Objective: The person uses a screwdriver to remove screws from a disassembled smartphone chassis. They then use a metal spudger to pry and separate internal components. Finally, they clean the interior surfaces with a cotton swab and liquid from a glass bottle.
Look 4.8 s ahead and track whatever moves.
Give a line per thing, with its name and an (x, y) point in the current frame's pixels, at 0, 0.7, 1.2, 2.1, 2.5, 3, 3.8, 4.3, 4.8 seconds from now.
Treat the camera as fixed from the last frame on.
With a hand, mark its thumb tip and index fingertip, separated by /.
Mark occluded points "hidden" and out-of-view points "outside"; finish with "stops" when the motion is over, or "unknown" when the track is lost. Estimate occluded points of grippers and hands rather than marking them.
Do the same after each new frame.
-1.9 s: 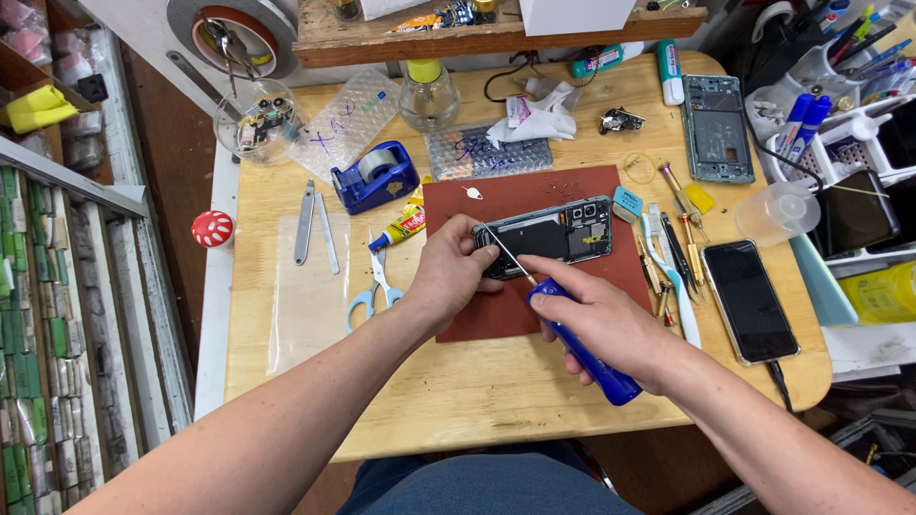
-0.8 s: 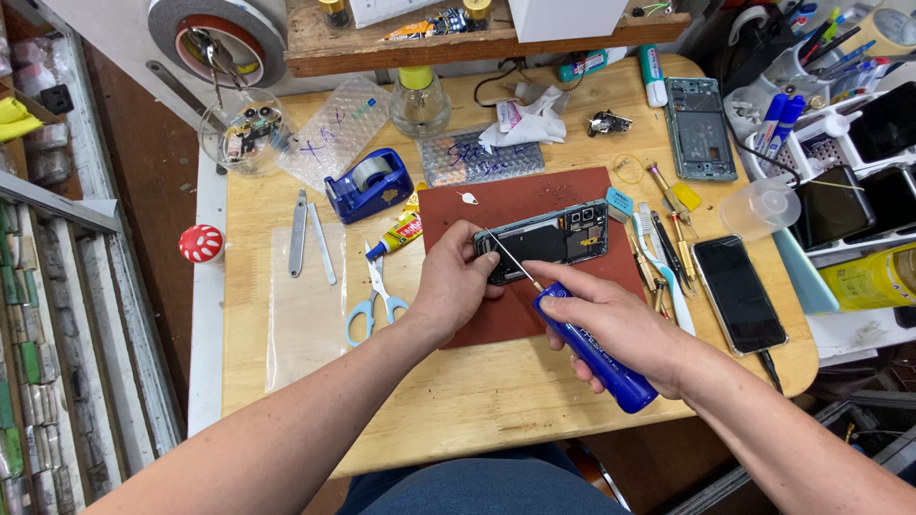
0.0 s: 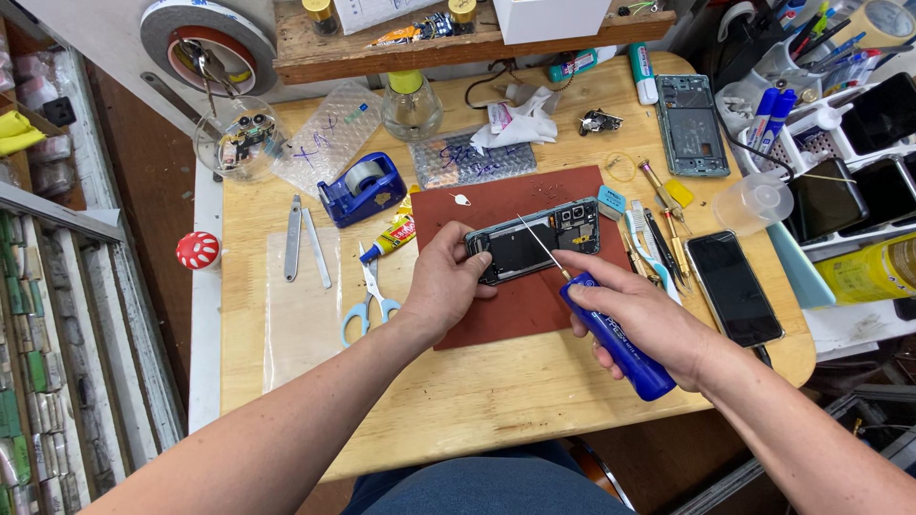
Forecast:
opened smartphone chassis with black coil and cameras: (534, 240) (529, 243) (533, 242) (534, 244) (533, 243) (532, 243) (534, 244) (530, 242) (530, 221)
blue electric screwdriver: (611, 332) (635, 322) (598, 374) (579, 363) (569, 360) (557, 350) (558, 344) (552, 341) (542, 313)
left hand: (488, 255)/(485, 249) (488, 249)/(484, 245) (455, 228)/(490, 235) (484, 279)/(477, 226) (483, 276)/(476, 227) (483, 276)/(477, 226) (479, 271)/(476, 229) (477, 270)/(477, 229) (477, 244)/(481, 208)
right hand: (570, 288)/(557, 256) (603, 277)/(591, 235) (549, 361)/(533, 303) (527, 346)/(511, 291) (519, 341)/(511, 288) (506, 329)/(503, 275) (505, 322)/(502, 273) (501, 317)/(502, 270) (494, 291)/(497, 250)

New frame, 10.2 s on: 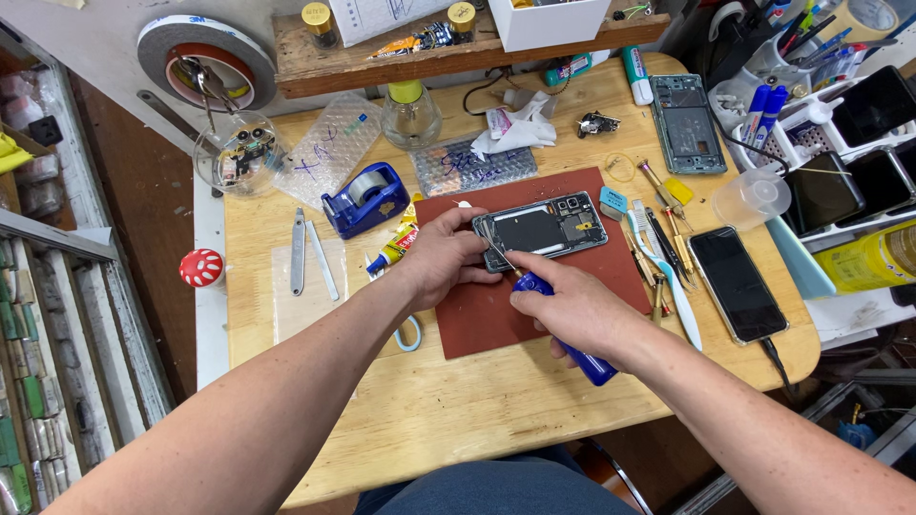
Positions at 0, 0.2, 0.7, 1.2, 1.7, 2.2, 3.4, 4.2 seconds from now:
opened smartphone chassis with black coil and cameras: (540, 232) (541, 232) (541, 230) (540, 230) (548, 248) (541, 253) (524, 259) (524, 259)
blue electric screwdriver: (558, 323) (555, 324) (552, 325) (550, 321) (585, 305) (575, 303) (668, 279) (574, 308)
left hand: (488, 238)/(490, 215) (488, 237)/(490, 215) (489, 237)/(489, 215) (488, 236)/(490, 215) (492, 259)/(495, 245) (487, 243)/(478, 248) (565, 204)/(571, 207) (422, 217)/(437, 212)
right hand: (512, 298)/(511, 254) (508, 298)/(509, 254) (508, 301)/(509, 254) (506, 295)/(508, 249) (552, 284)/(552, 224) (544, 287)/(541, 234) (641, 251)/(644, 209) (531, 289)/(529, 239)

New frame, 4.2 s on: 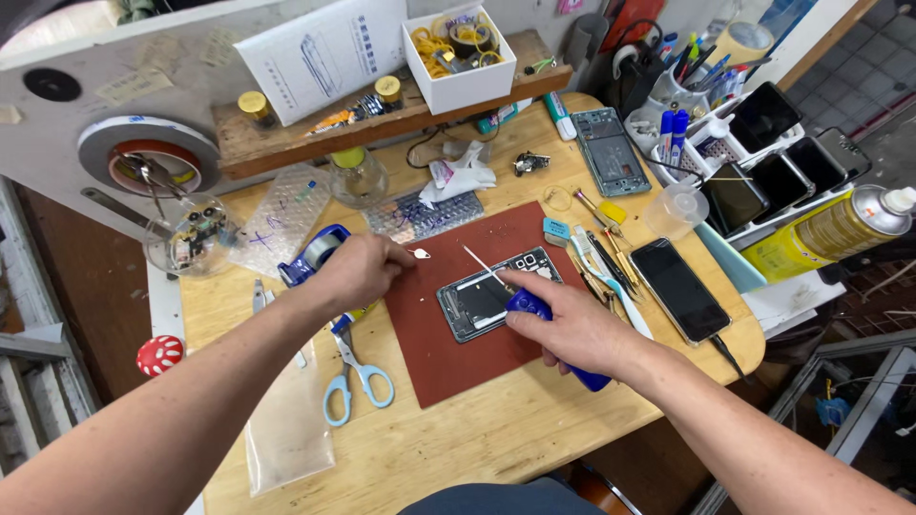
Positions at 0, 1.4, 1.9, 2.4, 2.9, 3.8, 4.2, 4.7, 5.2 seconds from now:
blue electric screwdriver: (551, 333) (549, 328) (550, 327) (543, 324) (553, 394) (551, 415) (534, 402) (523, 382) (548, 408)
left hand: (397, 270)/(411, 262) (416, 287)/(436, 279) (425, 246)/(441, 251) (381, 227)/(389, 230) (398, 270)/(396, 253) (465, 351)/(434, 289) stops
right hand: (508, 323)/(499, 276) (495, 329)/(475, 288) (487, 317)/(483, 268) (523, 337)/(519, 288) (502, 389)/(492, 333) (510, 409)/(498, 356) (498, 391)/(484, 337) (486, 370)/(475, 319) (504, 399)/(491, 344)

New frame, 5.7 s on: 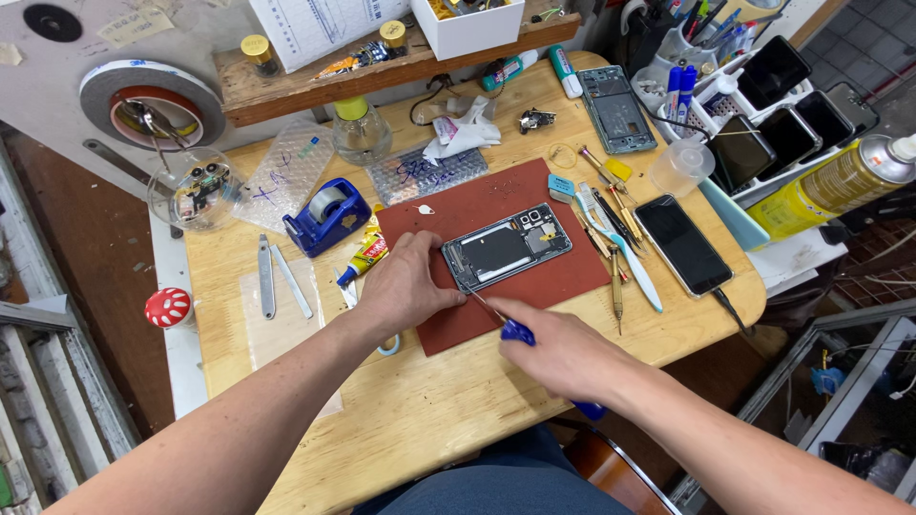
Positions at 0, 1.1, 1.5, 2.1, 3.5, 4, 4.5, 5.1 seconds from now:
opened smartphone chassis with black coil and cameras: (507, 249) (523, 245) (517, 246) (535, 249) (543, 238) (541, 239) (541, 239) (518, 255)
blue electric screwdriver: (544, 363) (622, 331) (637, 299) (668, 300) (697, 263) (702, 261) (703, 272) (600, 297)
left hand: (464, 303)/(437, 244) (508, 267)/(490, 219) (495, 255)/(496, 254) (529, 285)/(532, 297) (552, 290)/(570, 259) (549, 289)/(567, 262) (550, 289)/(571, 259) (498, 297)/(489, 237)
right hand: (502, 348)/(490, 297) (595, 286)/(600, 258) (609, 258)/(611, 231) (613, 291)/(600, 256) (639, 273)/(615, 243) (641, 269)/(619, 242) (638, 274)/(611, 248) (566, 254)/(569, 233)

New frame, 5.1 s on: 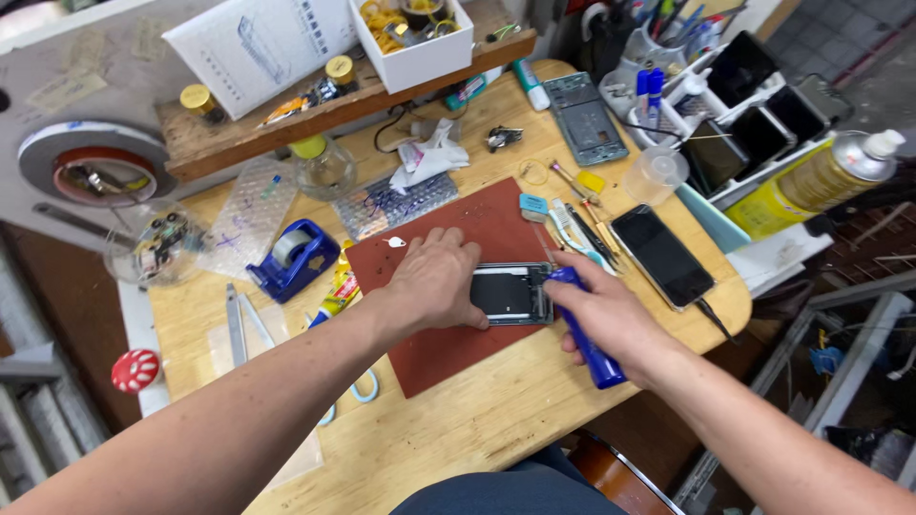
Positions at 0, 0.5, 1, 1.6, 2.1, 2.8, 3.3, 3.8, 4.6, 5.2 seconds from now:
opened smartphone chassis with black coil and cameras: (490, 293) (463, 273) (462, 276) (460, 275) (459, 276) (459, 279) (477, 267) stops
blue electric screwdriver: (582, 322) (537, 369) (525, 367) (525, 358) (543, 342) (572, 319) (526, 383) (516, 382) (511, 365) (510, 353)
left hand: (480, 329)/(466, 266) (447, 277)/(450, 263) (444, 280)/(447, 266) (442, 279)/(446, 265) (443, 280)/(446, 267) (449, 274)/(450, 266) (380, 229)/(454, 251) (397, 238)/(458, 248) (385, 233)/(463, 250) (386, 233)/(462, 248)
right hand: (542, 282)/(546, 255) (494, 349)/(494, 299) (479, 351)/(477, 296) (481, 342)/(478, 292) (499, 317)/(499, 275) (533, 289)/(539, 248) (477, 370)/(469, 315) (468, 368)/(459, 313) (467, 355)/(460, 300) (470, 345)/(459, 292)

